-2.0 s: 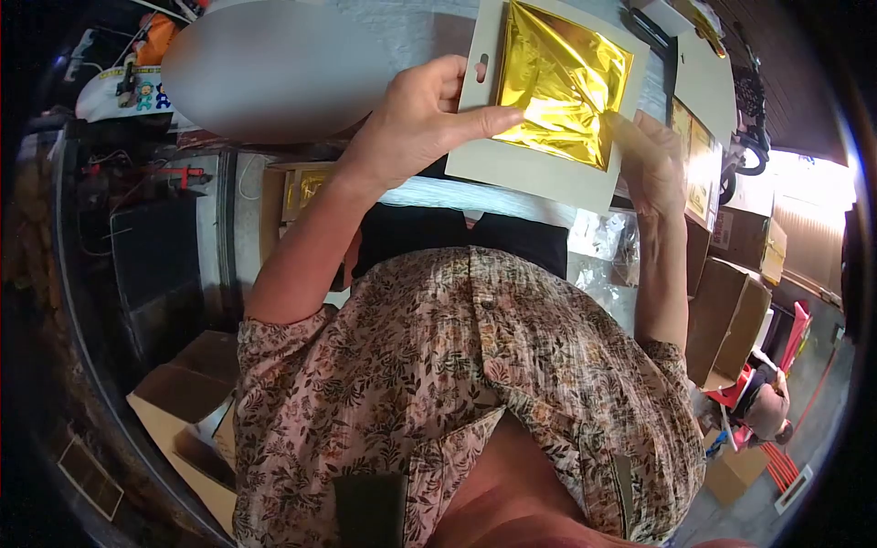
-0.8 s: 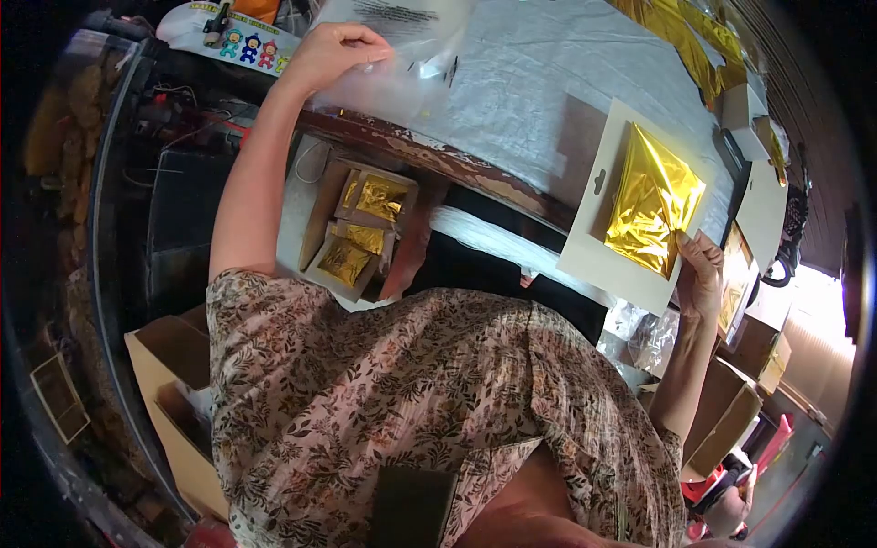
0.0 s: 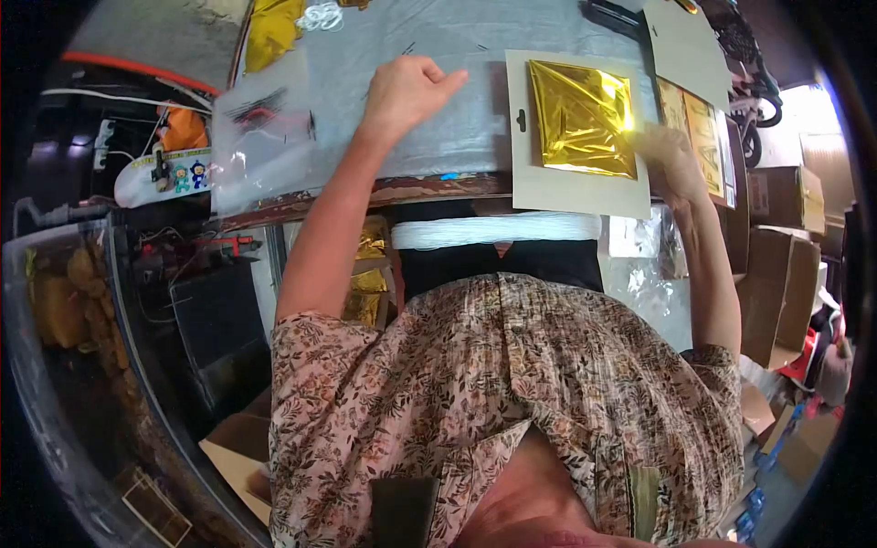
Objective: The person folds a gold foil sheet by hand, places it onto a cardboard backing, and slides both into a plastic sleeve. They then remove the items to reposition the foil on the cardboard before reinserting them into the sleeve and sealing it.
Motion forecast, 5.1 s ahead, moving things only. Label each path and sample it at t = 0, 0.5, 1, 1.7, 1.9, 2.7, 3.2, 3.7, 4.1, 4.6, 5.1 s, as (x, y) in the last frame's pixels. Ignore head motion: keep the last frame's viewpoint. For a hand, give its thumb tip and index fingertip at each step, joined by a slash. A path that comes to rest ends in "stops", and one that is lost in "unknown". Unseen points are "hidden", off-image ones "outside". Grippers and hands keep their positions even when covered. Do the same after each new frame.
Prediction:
folded gold foil sheet: (584, 119) (558, 115) (542, 93) (524, 81) (528, 80) (549, 78) (550, 77) (528, 83) (502, 77) (516, 60) (496, 86)
cardboard backing with hang slot: (578, 133) (560, 130) (543, 109) (524, 100) (529, 97) (549, 93) (551, 91) (528, 98) (501, 92) (509, 75) (485, 100)
clear plastic sleeve with printed warning: (436, 103) (447, 106) (444, 105) (454, 102) (460, 103) (508, 100) (513, 97) (512, 94) (485, 88) (478, 68) (477, 91)
left hand: (455, 84)/(434, 87) (456, 116)/(432, 87) (456, 106)/(432, 87) (447, 99)/(429, 92) (440, 90)/(427, 90) (489, 100)/(468, 102) (488, 84)/(472, 91) (487, 94)/(470, 95) (478, 95)/(457, 82) (505, 114)/(466, 44) (417, 77)/(448, 53)
right hand: (630, 133)/(627, 136) (606, 116)/(607, 129) (594, 98)/(585, 106) (576, 94)/(567, 93) (578, 91)/(572, 91) (592, 80)/(592, 89) (597, 89)/(595, 97) (570, 89)/(574, 97) (545, 88)/(548, 95) (561, 82)/(552, 85) (561, 114)/(556, 121)

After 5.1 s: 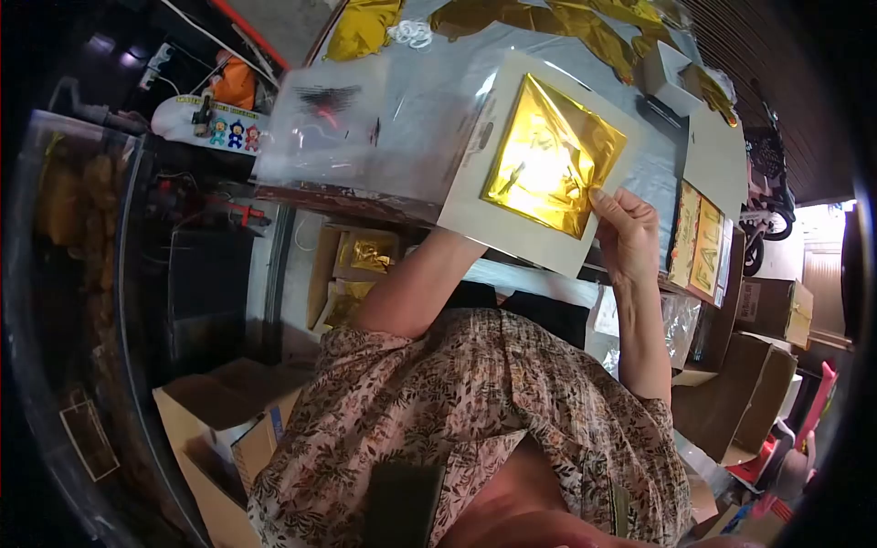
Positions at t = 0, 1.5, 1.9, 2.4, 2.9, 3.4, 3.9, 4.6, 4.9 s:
folded gold foil sheet: (552, 156) (505, 171) (559, 158) (559, 170) (538, 206) (538, 211) (551, 199) (540, 190) (538, 193)
cardboard backing with hang slot: (540, 164) (492, 178) (547, 163) (553, 176) (534, 208) (535, 216) (546, 203) (537, 199) (536, 199)
clear plastic sleeve with printed warning: (537, 156) (501, 175) (555, 166) (561, 176) (540, 207) (540, 215) (551, 202) (540, 197) (541, 198)
left hand: (495, 129)/(524, 116) (537, 166)/(583, 151) (442, 118)/(508, 125) (534, 193)/(535, 174) (521, 146)/(525, 141) (496, 128)/(514, 142) (500, 148)/(525, 157) (484, 133)/(509, 141) (481, 131)/(509, 140)
right hand: (597, 194)/(591, 198) (554, 209)/(546, 209) (602, 195)/(602, 214) (603, 202)/(596, 200) (584, 223)/(577, 225) (587, 211)/(576, 221) (601, 204)/(586, 211) (587, 196)/(577, 196) (586, 198)/(577, 197)

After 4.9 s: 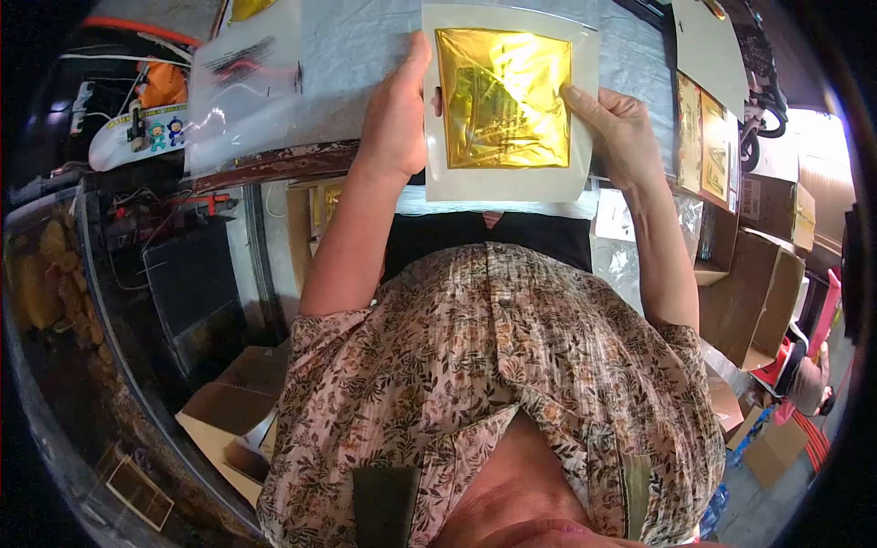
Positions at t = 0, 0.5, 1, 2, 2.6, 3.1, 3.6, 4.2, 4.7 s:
folded gold foil sheet: (504, 99) (506, 93) (488, 102) (469, 72) (464, 22) (443, 5) (468, 11) (479, 13) (480, 32)
cardboard backing with hang slot: (504, 107) (506, 101) (493, 111) (483, 89) (487, 40) (459, 9) (480, 16) (488, 17) (498, 32)
clear plastic sleeve with printed warning: (510, 104) (511, 99) (502, 108) (493, 91) (497, 38) (473, 8) (493, 16) (499, 18) (514, 29)
left hand: (414, 40)/(454, 44) (415, 31)/(458, 34) (456, 64)/(476, 56) (435, 40)/(448, 32) (438, 50)/(447, 44) (474, 48)/(471, 27) (461, 42)/(473, 38) (465, 46)/(481, 52) (452, 61)/(464, 62)
right hand: (567, 97)/(555, 97) (566, 146)/(564, 138) (562, 148)/(561, 144) (542, 76)/(538, 70) (581, 21)/(562, 16) (552, 47)/(536, 37) (560, 47)/(542, 45) (604, 43)/(578, 39) (633, 27)/(618, 8)

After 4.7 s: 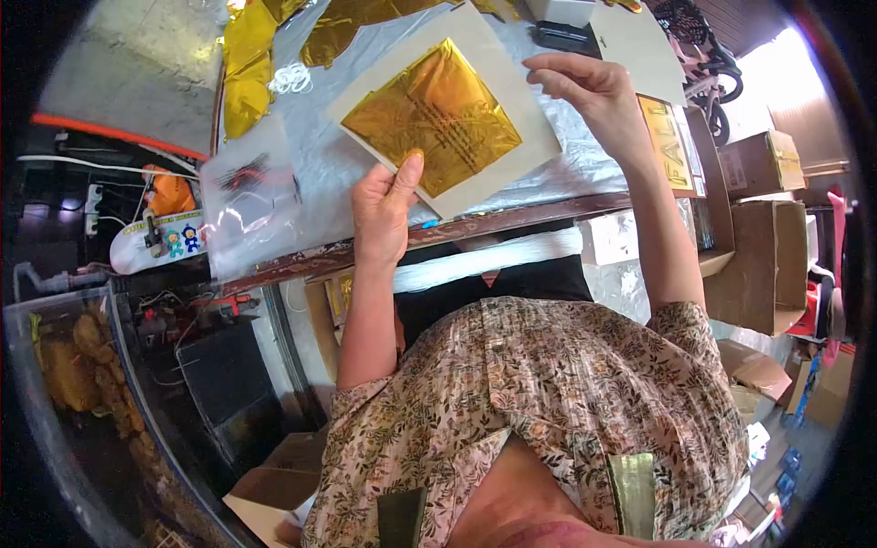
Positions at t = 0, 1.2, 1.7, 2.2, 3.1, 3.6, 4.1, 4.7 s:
folded gold foil sheet: (433, 119) (431, 140) (448, 122) (456, 126) (463, 141) stops
cardboard backing with hang slot: (447, 115) (443, 150) (463, 132) (470, 135) (476, 155) stops
clear plastic sleeve with printed warning: (455, 114) (442, 149) (411, 155) (416, 162) (409, 177) stops
left hand: (411, 159)/(421, 156) (367, 157)/(390, 150) (342, 153)/(363, 159) (350, 152)/(350, 157) (472, 126)/(470, 86) unknown
right hand: (542, 78)/(528, 64) (483, 125)/(480, 122) (494, 109)/(491, 108) (495, 108)/(502, 111) outside unknown

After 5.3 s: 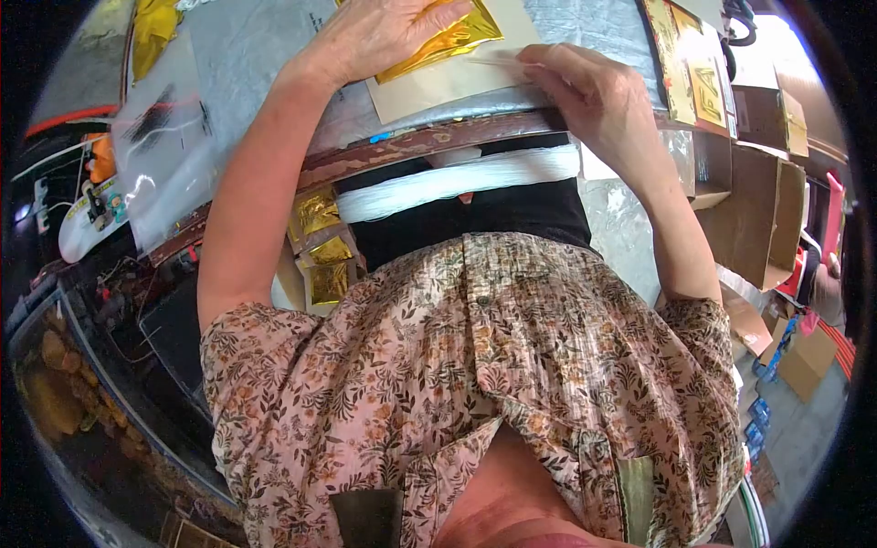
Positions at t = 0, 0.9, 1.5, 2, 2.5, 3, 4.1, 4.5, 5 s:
thin clear plastic straw: (499, 60) (458, 67) (458, 65) (484, 61) (514, 58) (508, 55) (485, 60) (481, 57) (497, 64)
left hand: (463, 8)/outside (466, 16)/outside (472, 24)/outside (472, 30)/outside (478, 35)/outside (469, 23)/outside (478, 33)/outside stops
right hand: (539, 72)/(526, 54) (494, 87)/(484, 64) (490, 81)/(483, 62) (498, 74)/(500, 62) (545, 69)/(545, 65) (551, 68)/(545, 52) (520, 77)/(516, 60) (506, 71)/(507, 57) (543, 72)/(542, 53)

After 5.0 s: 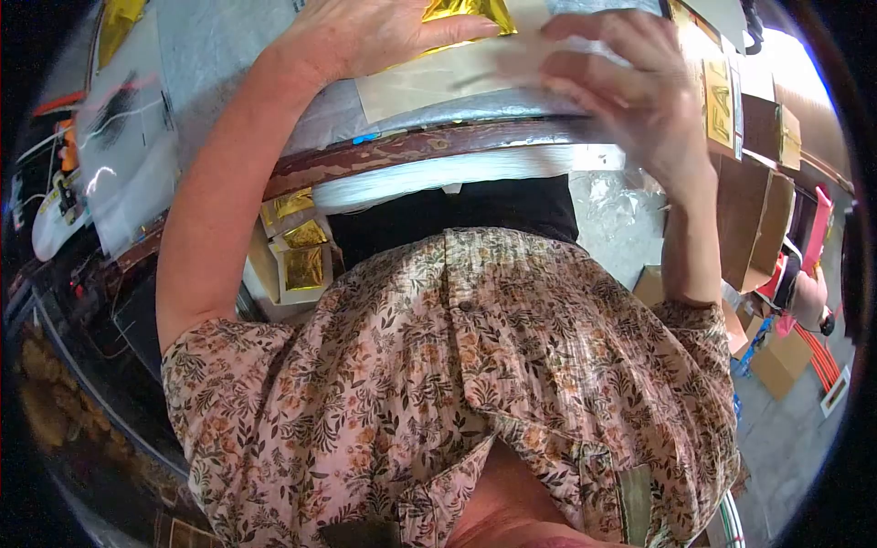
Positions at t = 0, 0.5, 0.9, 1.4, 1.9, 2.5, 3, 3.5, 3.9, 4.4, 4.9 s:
thin clear plastic straw: (510, 62) (551, 59) (501, 56) (506, 57) (499, 58) (498, 58) (492, 54) (511, 47) (522, 56) (538, 57) (500, 69)
left hand: (489, 27)/outside (488, 4)/outside (491, 3)/outside (498, 10)/outside (499, 11)/outside (502, 12)/outside (504, 14)/outside (501, 23)/outside (499, 27)/outside (494, 29)/outside (489, 26)/outside
right hand: (562, 78)/(564, 56) (590, 85)/(589, 64) (544, 79)/(545, 63) (546, 82)/(547, 68) (541, 83)/(543, 64) (543, 86)/(541, 65) (530, 80)/(532, 60) (528, 70)/(536, 60) (550, 80)/(552, 67) (580, 74)/(576, 58) (536, 74)/(545, 59)

